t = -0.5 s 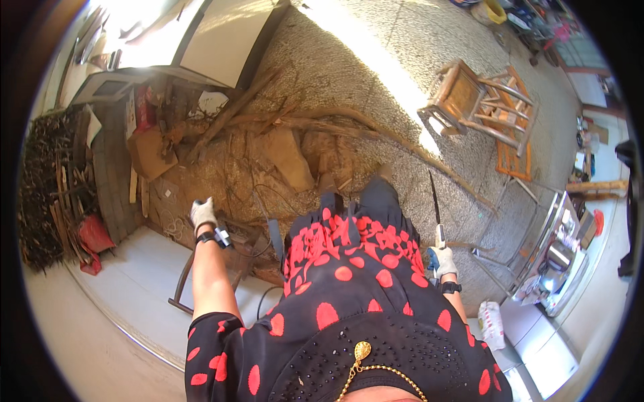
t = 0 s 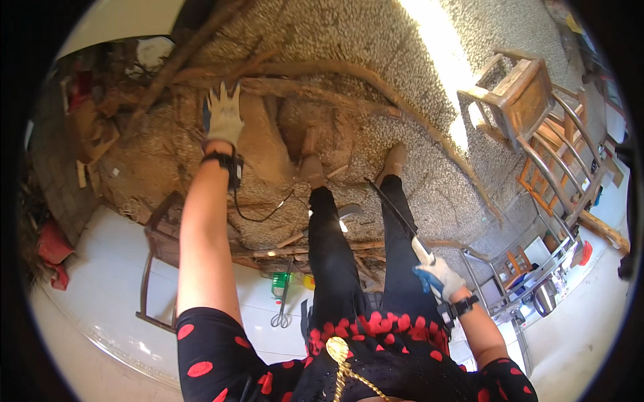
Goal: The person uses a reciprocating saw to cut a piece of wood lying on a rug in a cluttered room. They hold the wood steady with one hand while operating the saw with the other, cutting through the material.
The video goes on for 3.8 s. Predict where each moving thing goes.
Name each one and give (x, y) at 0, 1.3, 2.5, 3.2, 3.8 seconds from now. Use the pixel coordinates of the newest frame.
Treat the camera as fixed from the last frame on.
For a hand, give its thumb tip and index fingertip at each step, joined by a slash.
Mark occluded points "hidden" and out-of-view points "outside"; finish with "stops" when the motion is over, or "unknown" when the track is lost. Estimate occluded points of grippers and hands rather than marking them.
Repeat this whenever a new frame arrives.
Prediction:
reciprocating saw: (420, 249) (492, 229) (516, 210) (536, 190) (505, 215)
left hand: (240, 119)/(236, 87) (233, 213)/(207, 198) (293, 324)/(274, 322) (304, 326)/(293, 323) (296, 317)/(286, 315)
right hand: (417, 267)/(420, 270) (483, 247)/(485, 250) (510, 228)/(511, 222) (526, 210)/(527, 208) (498, 236)/(501, 229)

